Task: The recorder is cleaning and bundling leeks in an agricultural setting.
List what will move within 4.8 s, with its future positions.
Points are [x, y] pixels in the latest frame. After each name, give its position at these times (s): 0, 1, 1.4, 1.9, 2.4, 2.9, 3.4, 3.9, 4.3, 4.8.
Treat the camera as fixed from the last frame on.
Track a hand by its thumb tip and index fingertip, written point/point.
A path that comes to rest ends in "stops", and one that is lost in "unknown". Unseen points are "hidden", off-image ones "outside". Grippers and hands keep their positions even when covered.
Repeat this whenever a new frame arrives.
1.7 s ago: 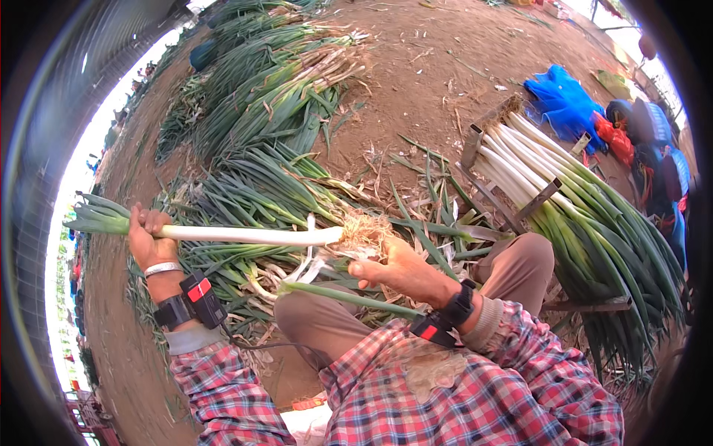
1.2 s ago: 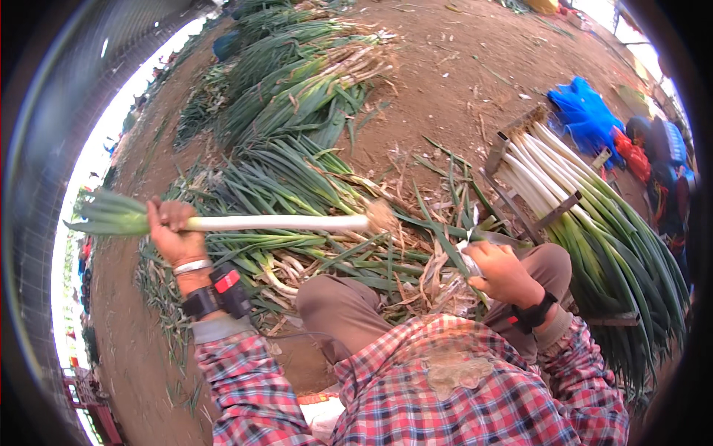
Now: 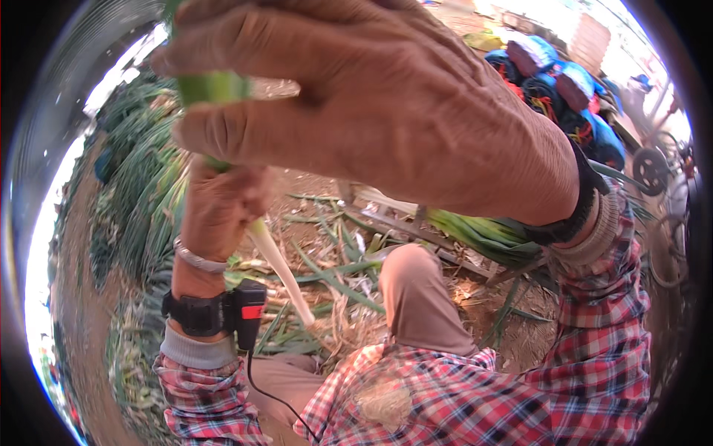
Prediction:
straight leek with long white stalk: [239, 195] [460, 125] [452, 144] [444, 146] [444, 146] hidden hidden hidden hidden hidden
thick leek with broad leaves: hidden hidden hidden hidden [231, 281] [231, 281] [244, 297] [223, 297] [231, 283] [238, 287]
left hand: [253, 155]/[250, 162] [408, 158]/[407, 141] [401, 178]/[398, 160] [408, 171]/[399, 153] [378, 305]/[377, 289] [336, 338]/[332, 323] [291, 335]/[289, 319] [213, 299]/[221, 295] [229, 300]/[227, 294] [239, 289]/[230, 279]
right hand: [337, 122]/[292, 98] [493, 136]/[479, 118] [479, 160]/[466, 146] [469, 164]/[462, 155] [445, 144]/[430, 135] [269, 277]/[270, 277] [293, 305]/[296, 298] [297, 318]/[296, 308] [298, 334]/[297, 321] [317, 340]/[318, 331]

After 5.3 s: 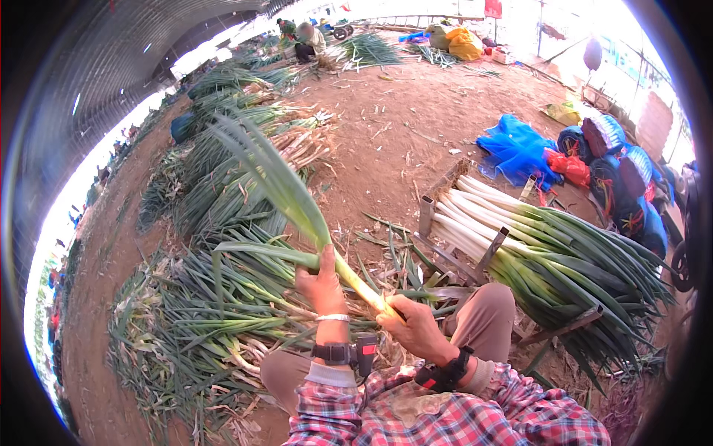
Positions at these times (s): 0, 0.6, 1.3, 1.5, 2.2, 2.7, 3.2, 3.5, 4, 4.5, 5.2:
thick leek with broad leaves: [324, 245] [318, 237] [281, 292] [304, 281] [276, 279] [195, 289] [137, 299] [155, 301] [168, 318] [146, 336] [159, 258]
left hand: [325, 245]/[318, 252] [344, 357]/[338, 354] [257, 270]/[280, 267] [286, 271]/[308, 259] [276, 266]/[289, 261] [155, 254]/[162, 250] [88, 261]/[93, 268] [105, 270]/[111, 277] [122, 293]/[125, 301] [107, 320]/[109, 328] [114, 231]/[121, 214]
right hand: [382, 320]/[384, 309] [381, 309]/[380, 295] [370, 325]/[367, 319] [304, 305]/[296, 283] [347, 313]/[342, 298] [439, 336]/[438, 331] [353, 350]/[343, 306] [340, 364]/[329, 344] [344, 343]/[342, 324] [420, 353]/[418, 346] [393, 326]/[387, 313]

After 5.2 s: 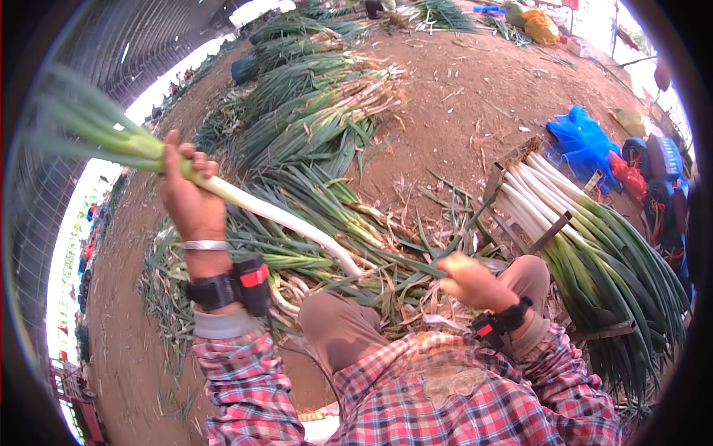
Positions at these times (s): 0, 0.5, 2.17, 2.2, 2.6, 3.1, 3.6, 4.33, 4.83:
thick leek with broad leaves: [212, 184] [220, 218] hidden hidden hidden hidden hidden hidden hidden
slender leek with bent leaves: hidden hidden [304, 246] [304, 246] [304, 246] [296, 254] [315, 231] [293, 216] [391, 226]
left hand: [169, 146]/[178, 131] [210, 226]/[210, 201] [351, 253]/[360, 253] [354, 252]/[363, 252] [340, 247]/[350, 245] [333, 252]/[341, 249] [320, 236]/[325, 231] [287, 206]/[281, 186] [377, 237]/[396, 230]
right hand: [445, 284]/[442, 269] [355, 304]/[352, 292] [372, 275]/[375, 272] [371, 278]/[375, 273] [374, 254]/[374, 250] [343, 276]/[349, 274] [356, 273]/[357, 272] [472, 303]/[475, 300] [384, 219]/[376, 220]

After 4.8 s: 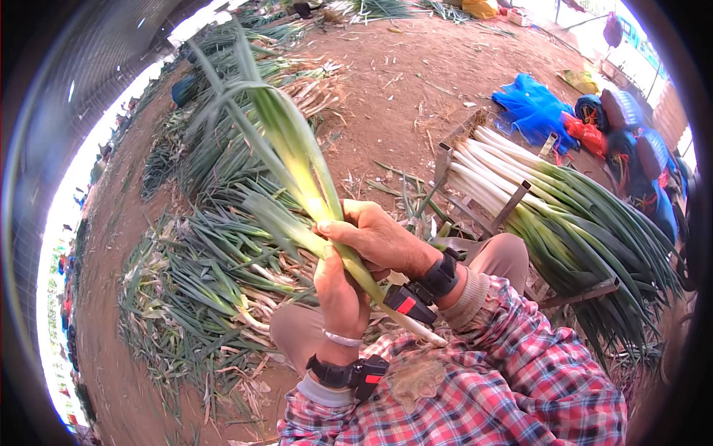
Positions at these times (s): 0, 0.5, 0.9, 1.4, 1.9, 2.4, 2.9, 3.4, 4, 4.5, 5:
slender leek with bent leaves: [334, 236] [339, 224] [309, 241] [308, 254] [286, 268] [179, 303] [215, 302] [248, 287] [247, 297] [199, 308] [160, 316]
left hand: [325, 248]/[344, 236] [306, 225]/[349, 208] [283, 206]/[298, 200] [277, 219]/[287, 216] [254, 236]/[268, 227] [112, 275]/[124, 258] [132, 278]/[147, 246] [162, 261]/[182, 227] [157, 258]/[187, 216] [147, 259]/[166, 245] [105, 302]/[115, 301]
right hand: [327, 230]/[321, 230] [356, 228]/[340, 264] [351, 288]/[359, 270] [353, 294]/[355, 280] [440, 279]/[443, 278] [456, 268]/[456, 265] [296, 325]/[290, 301] [315, 297]/[322, 290] [344, 251]/[338, 262] [358, 329]/[348, 299] [401, 318]/[384, 284]

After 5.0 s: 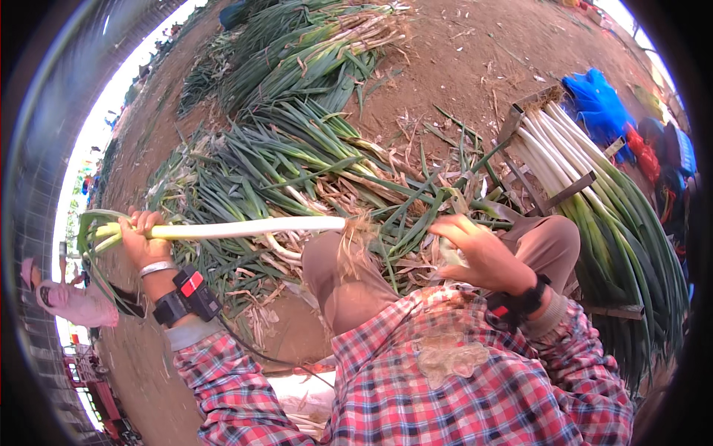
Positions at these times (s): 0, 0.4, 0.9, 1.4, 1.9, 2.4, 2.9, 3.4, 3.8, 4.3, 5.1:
slender leek with bent leaves: [178, 232] [194, 277] outside hidden hidden hidden hidden hidden hidden hidden hidden
leek with long drooping leaves: hidden hidden hidden hidden hidden [323, 153] [326, 155] [285, 125] [303, 158] [359, 156] [260, 168]
left hand: [119, 216]/[130, 214] [135, 260]/[144, 249] outside/[181, 443] [240, 367]/[241, 366] [343, 253]/[348, 231] [280, 186]/[284, 180] [277, 184]/[283, 176] [304, 182]/[315, 179] [323, 165]/[344, 161] [379, 156]/[394, 145] [214, 155]/[256, 123]
right hand: [445, 275]/[437, 234] [381, 293]/[380, 289] [429, 217]/[424, 217] [484, 209]/[477, 201] [503, 276]/[491, 251] [410, 205]/[410, 203] [400, 204]/[402, 199] [391, 222]/[394, 211] [405, 247]/[398, 228] [384, 198]/[372, 175] [351, 231]/[353, 208]

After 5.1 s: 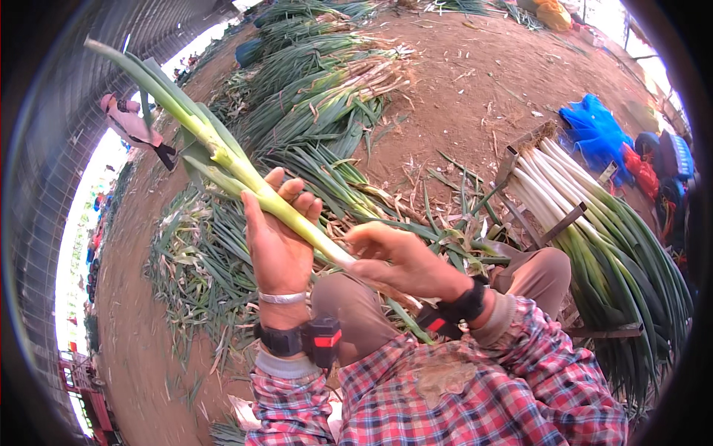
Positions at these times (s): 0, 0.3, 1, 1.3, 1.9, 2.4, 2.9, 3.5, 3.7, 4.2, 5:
leek with long drooping leaves: [278, 209] [290, 203] [281, 224] [287, 230] [245, 253] [220, 265] [238, 287] [242, 286] [247, 285] [239, 286] [236, 292]
left hand: [242, 194]/[278, 170] [271, 192]/[304, 170] [252, 199]/[278, 175] [261, 201]/[283, 180] [186, 218]/[204, 202] [149, 239]/[165, 222] [179, 267]/[193, 261] [191, 265]/[209, 259] [197, 262]/[213, 257] [190, 257]/[205, 252] [185, 266]/[202, 256]
right hand: [357, 266]/[359, 247] [344, 263]/[358, 254] [349, 286]/[352, 283] [348, 278]/[359, 266] [463, 290]/[469, 284] [381, 300]/[380, 288] [364, 288]/[364, 274] [360, 296]/[359, 287] [362, 291]/[361, 285] [410, 244]/[405, 252] [364, 311]/[365, 297]

